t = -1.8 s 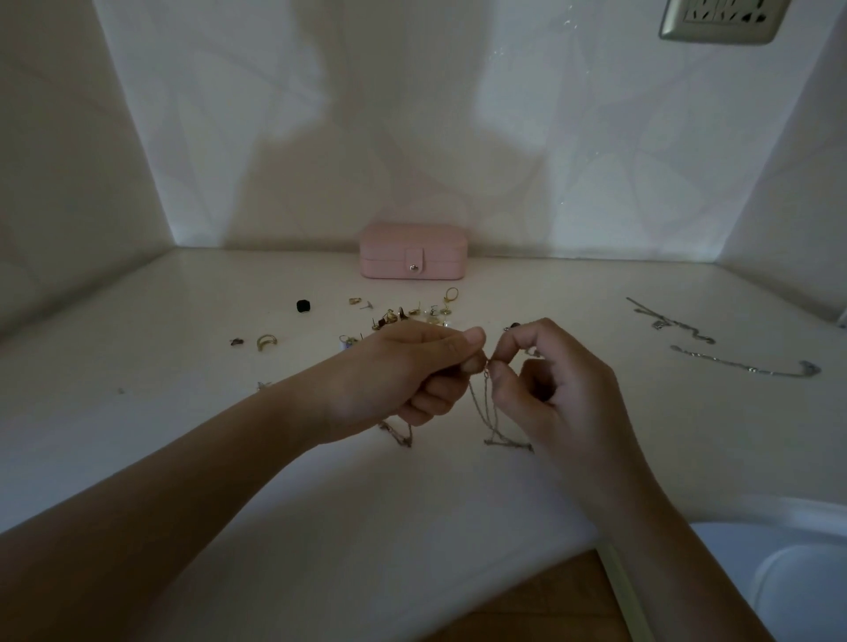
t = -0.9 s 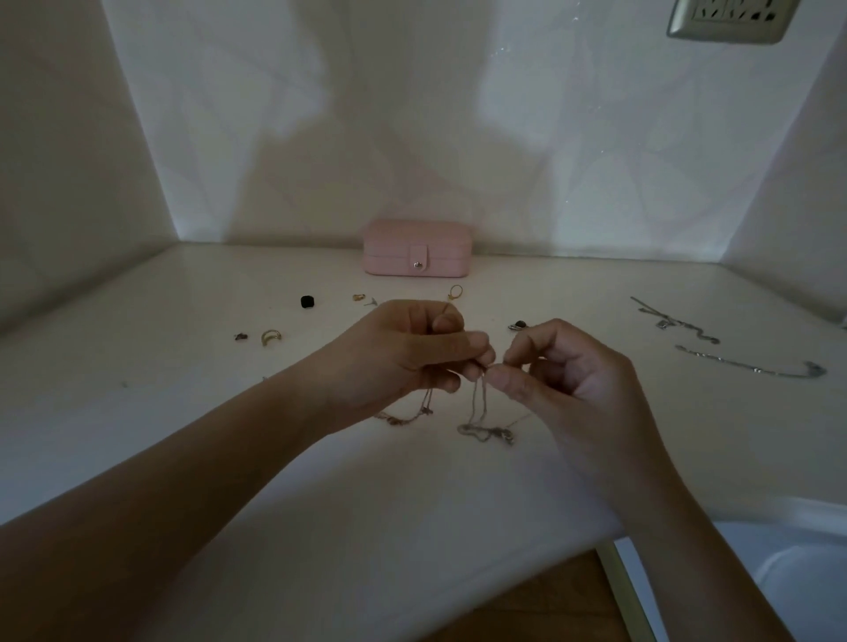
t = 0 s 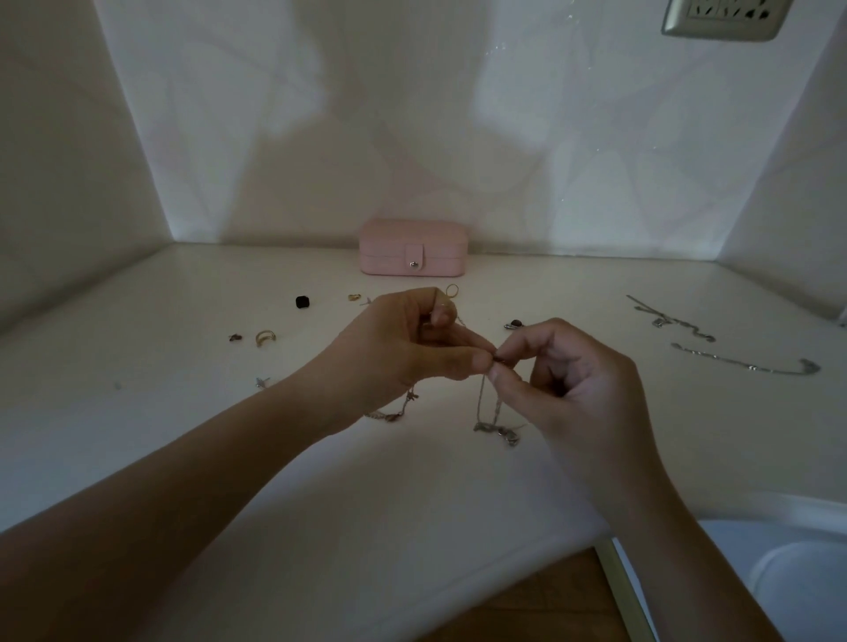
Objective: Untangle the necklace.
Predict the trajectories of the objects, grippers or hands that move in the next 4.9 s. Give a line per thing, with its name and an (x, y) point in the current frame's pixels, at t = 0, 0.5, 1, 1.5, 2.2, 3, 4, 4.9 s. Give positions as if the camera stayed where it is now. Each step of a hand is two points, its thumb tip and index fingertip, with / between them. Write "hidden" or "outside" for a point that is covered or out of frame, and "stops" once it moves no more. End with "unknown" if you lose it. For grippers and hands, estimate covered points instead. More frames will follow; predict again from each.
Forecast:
tangled thin chain necklaces: (484, 387) (476, 383) (500, 370) (497, 378) (496, 375) (513, 364) (477, 337) (493, 377)
left hand: (488, 366)/(439, 334) (492, 348)/(433, 332) (489, 354)/(453, 347) (493, 349)/(503, 336) (497, 326)/(501, 350) (506, 337)/(514, 376) (462, 296)/(461, 320) (460, 295)/(468, 342)
right hand: (485, 373)/(499, 370) (487, 365)/(484, 352) (507, 348)/(501, 344) (495, 363)/(496, 360) (506, 352)/(502, 358) (534, 353)/(523, 361) (594, 314)/(561, 314) (544, 349)/(498, 304)

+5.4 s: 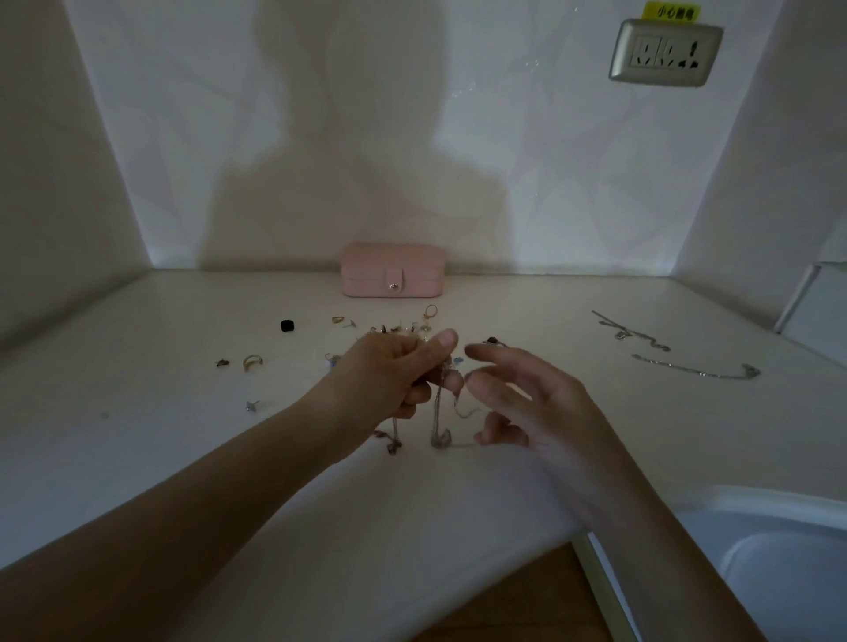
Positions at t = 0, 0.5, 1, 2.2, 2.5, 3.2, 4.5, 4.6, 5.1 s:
tangled thin chain necklaces: (438, 397) (449, 413) (459, 393) (469, 416) (467, 427) (452, 426) (469, 374) (473, 371) (451, 395)
left hand: (455, 331)/(449, 378) (471, 346)/(459, 399) (454, 367)/(463, 376) (470, 388)/(477, 398) (457, 379)/(463, 391) (455, 364)/(444, 390) (443, 331)/(430, 363) (440, 329)/(432, 356) (443, 323)/(442, 356)
right hand: (471, 382)/(462, 352) (455, 385)/(459, 374) (472, 373)/(467, 385) (476, 359)/(468, 370) (469, 363)/(466, 379) (451, 365)/(453, 403) (519, 349)/(488, 360) (525, 345)/(494, 352) (459, 375)/(460, 340)

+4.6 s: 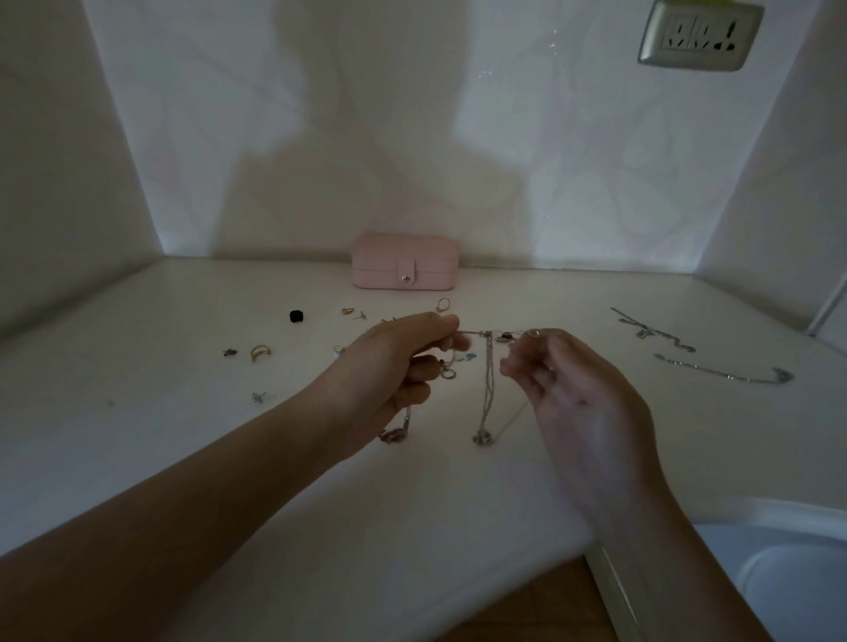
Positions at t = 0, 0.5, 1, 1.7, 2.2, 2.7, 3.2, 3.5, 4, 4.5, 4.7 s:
tangled thin chain necklaces: (488, 368) (464, 393) (471, 402) (465, 408) (482, 415) (477, 408) (502, 447) (469, 400) (469, 422) stops
left hand: (454, 323)/(445, 351) (457, 316)/(456, 352) (462, 328)/(465, 371) (473, 372)/(473, 381) (477, 385)/(486, 381) (493, 359)/(485, 389) (506, 425)/(504, 429) (468, 362)/(473, 373) (483, 390)/(474, 394) (465, 398)/(471, 390) (474, 389)/(473, 387)
right hand: (544, 342)/(511, 349) (473, 372)/(475, 335) (478, 378)/(478, 362) (474, 389)/(474, 380) (480, 383)/(487, 388) (484, 382)/(493, 387) (494, 368)/(497, 381) (481, 378)/(477, 357) (476, 396)/(479, 387) (471, 396)/(470, 396) (473, 394)/(476, 397)

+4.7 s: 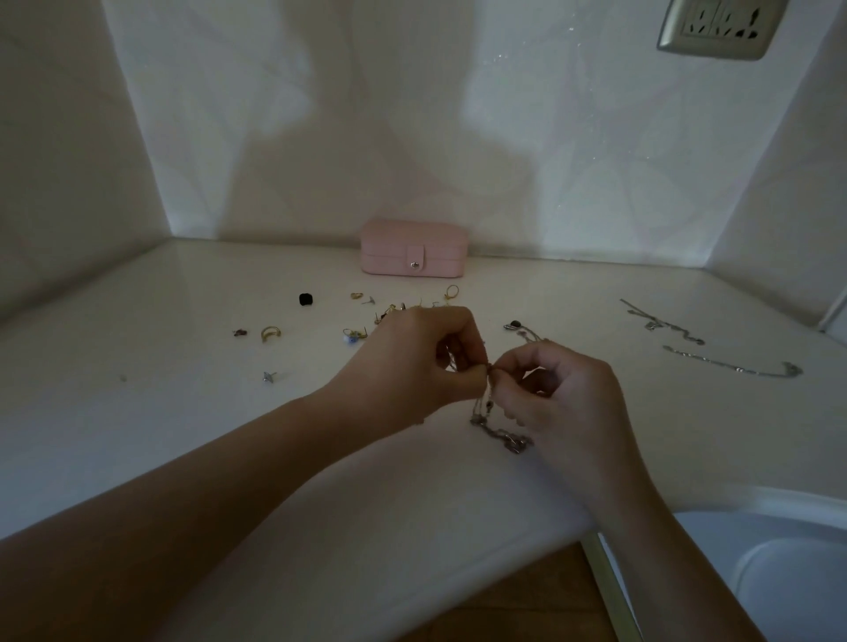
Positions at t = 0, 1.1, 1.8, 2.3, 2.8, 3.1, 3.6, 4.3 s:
tangled thin chain necklaces: (482, 402) (483, 412) (492, 403) (477, 416) (473, 392) (449, 365) (475, 357) (472, 289)
left hand: (485, 372)/(485, 370) (492, 376)/(488, 385) (514, 373)/(519, 383) (494, 365)/(486, 368) (474, 348)/(463, 351) (446, 319)/(431, 319) (446, 321)/(450, 337) (368, 261)/(347, 289)
right hand: (485, 377)/(488, 380) (494, 382)/(485, 392) (507, 369)/(510, 381) (486, 373)/(488, 371) (474, 351)/(469, 342) (438, 319)/(434, 324) (455, 311)/(450, 320) (534, 269)/(517, 270)

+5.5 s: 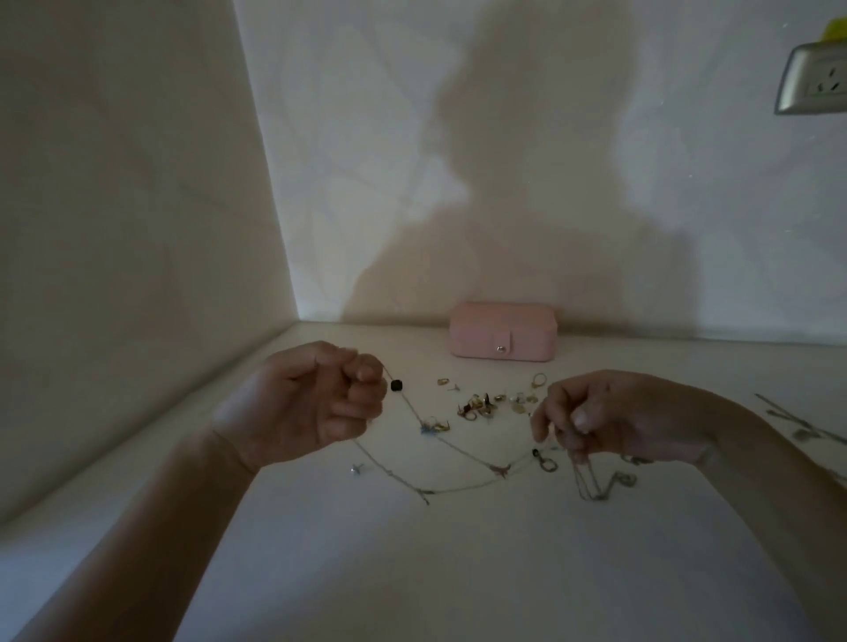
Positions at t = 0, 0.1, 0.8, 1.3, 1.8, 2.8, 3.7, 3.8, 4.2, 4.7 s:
tangled thin chain necklaces: (500, 470) (480, 463) (461, 472) (462, 486) (476, 482) (473, 472) (473, 457) (480, 461) (472, 466) (472, 470)
left hand: (364, 355)/(377, 371) (372, 364)/(378, 385) (461, 450)/(465, 438) (457, 466)/(462, 473) (462, 452)/(469, 465) (469, 446)/(472, 458) (468, 439)/(472, 434) (478, 441)/(479, 432) (466, 439)/(467, 447) (467, 441)/(464, 453)
right hand: (576, 429)/(566, 431) (562, 432)/(550, 435) (458, 462)/(469, 460) (460, 474)/(462, 476) (471, 467)/(474, 459) (463, 456)/(469, 452) (477, 437)/(489, 417) (473, 438)/(493, 419) (477, 440)/(514, 426) (475, 449)/(507, 432)

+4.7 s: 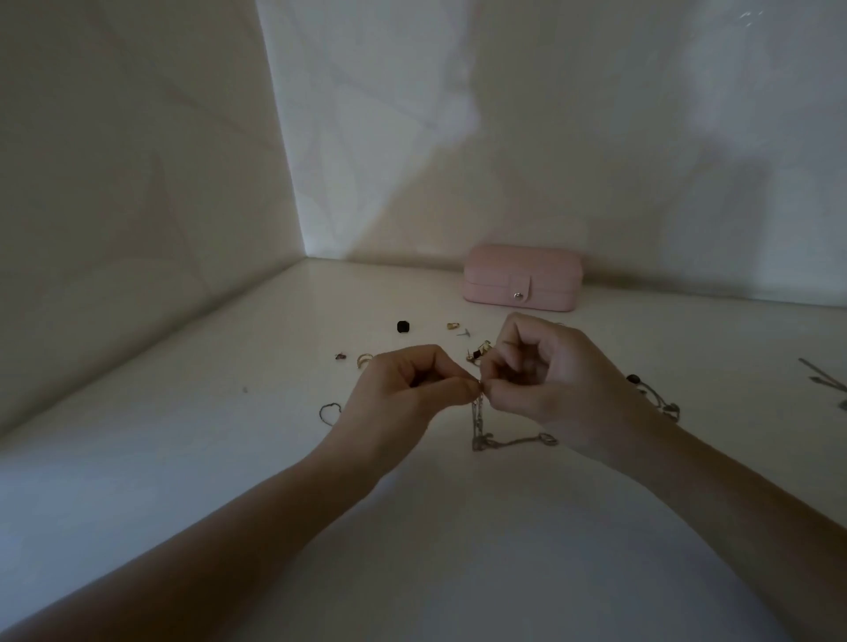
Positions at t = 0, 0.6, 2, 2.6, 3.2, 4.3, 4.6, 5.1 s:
left hand: (474, 386)/(471, 398) (479, 396)/(481, 404) (484, 386)/(487, 380) (481, 402)/(481, 407) (476, 378)/(485, 374) (472, 377)/(469, 385) (460, 362)/(465, 368) (471, 374)/(474, 377)
right hand: (483, 395)/(521, 378) (481, 402)/(489, 382) (487, 388)/(505, 366) (472, 401)/(474, 381) (478, 386)/(510, 364) (470, 379)/(473, 383) (460, 385)/(464, 378) (472, 386)/(480, 389)

